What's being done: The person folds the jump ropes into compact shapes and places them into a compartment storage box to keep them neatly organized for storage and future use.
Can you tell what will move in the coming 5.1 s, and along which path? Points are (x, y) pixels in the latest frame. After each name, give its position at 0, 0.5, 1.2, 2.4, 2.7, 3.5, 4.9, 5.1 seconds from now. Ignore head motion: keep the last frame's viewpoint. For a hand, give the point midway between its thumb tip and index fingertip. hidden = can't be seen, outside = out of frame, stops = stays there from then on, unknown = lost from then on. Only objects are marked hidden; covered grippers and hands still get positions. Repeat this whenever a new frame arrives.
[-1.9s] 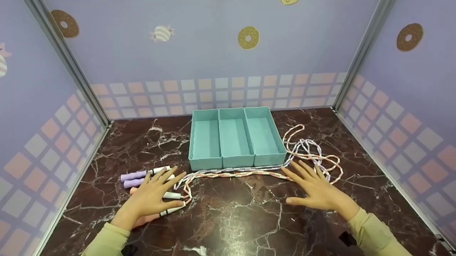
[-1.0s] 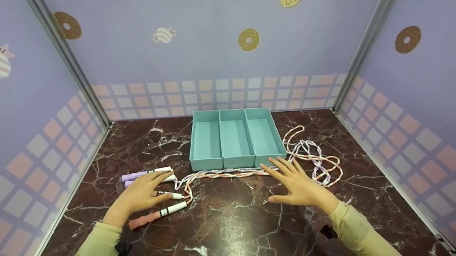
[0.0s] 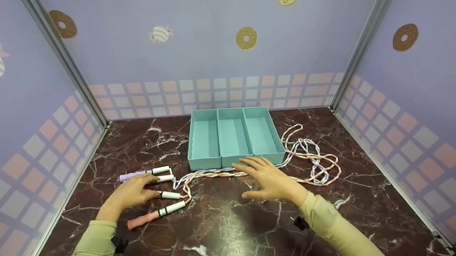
orange and white beaded jump rope: (172, 208) (172, 208) (172, 208) (172, 208) (172, 203) (170, 203) (184, 199) (188, 196)
left hand: (157, 183) (153, 181) (154, 181) (155, 188) (155, 189) (155, 192) (170, 194) (175, 193)
right hand: (235, 177) (220, 175) (197, 177) (177, 198) (175, 200) (175, 205) (193, 194) (197, 191)

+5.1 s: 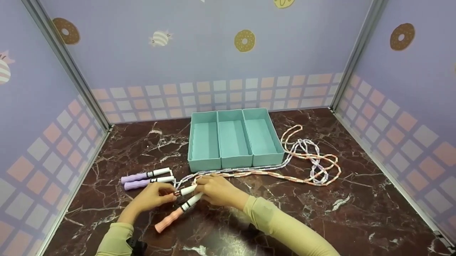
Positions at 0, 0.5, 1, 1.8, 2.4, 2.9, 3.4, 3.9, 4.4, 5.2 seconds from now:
orange and white beaded jump rope: (187, 197) (198, 191) (204, 184) (209, 183) (208, 183) (209, 183) (209, 183) (207, 175) (206, 167) (199, 156)
left hand: (175, 194) (185, 188) (193, 184) (200, 186) (205, 188) (207, 189) (209, 192) (208, 186) (207, 178) (202, 166)
right hand: (196, 192) (205, 184) (212, 177) (215, 174) (215, 174) (215, 173) (215, 171) (217, 158) (215, 162) (220, 176)

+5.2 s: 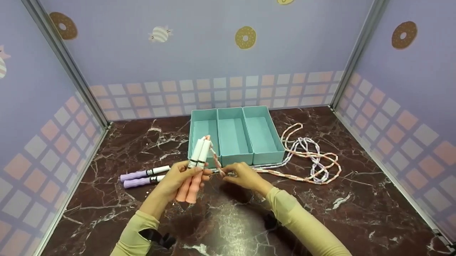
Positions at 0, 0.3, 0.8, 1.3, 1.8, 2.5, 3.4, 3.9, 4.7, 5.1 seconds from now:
orange and white beaded jump rope: (200, 154) (191, 150) (186, 151) (195, 160) (209, 173) (219, 189) (225, 192) (227, 195) (221, 175) (217, 167)
left hand: (202, 164) (195, 160) (191, 159) (198, 168) (209, 182) (220, 193) (222, 195) (222, 200) (215, 184) (213, 175)
right hand: (220, 174) (224, 177) (230, 177) (230, 175) (222, 177) (216, 177) (213, 177) (213, 178) (225, 172) (224, 173)

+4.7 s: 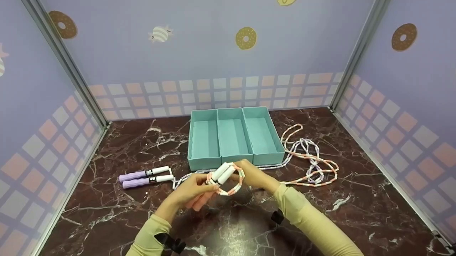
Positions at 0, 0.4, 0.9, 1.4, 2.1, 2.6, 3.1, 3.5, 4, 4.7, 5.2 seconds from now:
orange and white beaded jump rope: (221, 176) (217, 168) (209, 161) (203, 159) (208, 163) (215, 173) (221, 185) (228, 196) (236, 199) (235, 179) (228, 170)
left hand: (215, 185) (212, 176) (206, 170) (202, 167) (204, 173) (209, 181) (217, 190) (223, 196) (226, 201) (229, 180) (224, 171)
right hand: (225, 173) (224, 174) (225, 177) (225, 177) (230, 183) (227, 183) (229, 187) (227, 187) (229, 185) (232, 172) (231, 167)

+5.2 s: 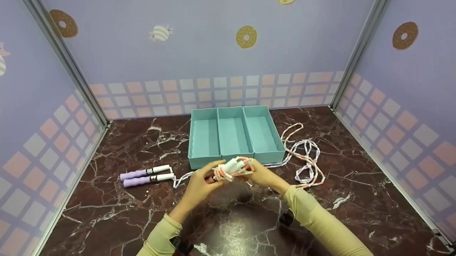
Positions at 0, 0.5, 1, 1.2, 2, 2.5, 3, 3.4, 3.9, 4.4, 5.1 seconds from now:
orange and white beaded jump rope: (229, 169) (222, 160) (215, 156) (212, 156) (205, 152) (204, 150) (208, 152) (219, 166) (235, 185) (247, 196) (241, 179)
left hand: (224, 170) (216, 163) (210, 158) (208, 158) (200, 155) (200, 151) (203, 151) (213, 164) (232, 178) (238, 193) (233, 179)
right hand: (232, 166) (231, 173) (233, 176) (233, 176) (239, 184) (237, 187) (236, 193) (234, 197) (236, 185) (242, 171) (241, 171)

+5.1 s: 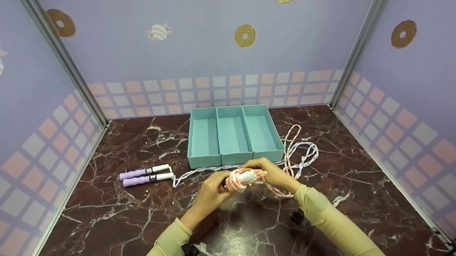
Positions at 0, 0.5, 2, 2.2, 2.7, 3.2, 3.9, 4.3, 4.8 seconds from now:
orange and white beaded jump rope: (241, 178) (235, 173) (221, 157) (219, 156) (220, 156) (223, 158) (234, 172) (242, 185) (248, 191)
left hand: (233, 179) (230, 170) (216, 156) (215, 155) (216, 153) (218, 156) (226, 169) (236, 180) (241, 186)
right hand: (240, 171) (239, 169) (236, 185) (238, 187) (240, 189) (244, 188) (246, 178) (245, 174) (245, 171)

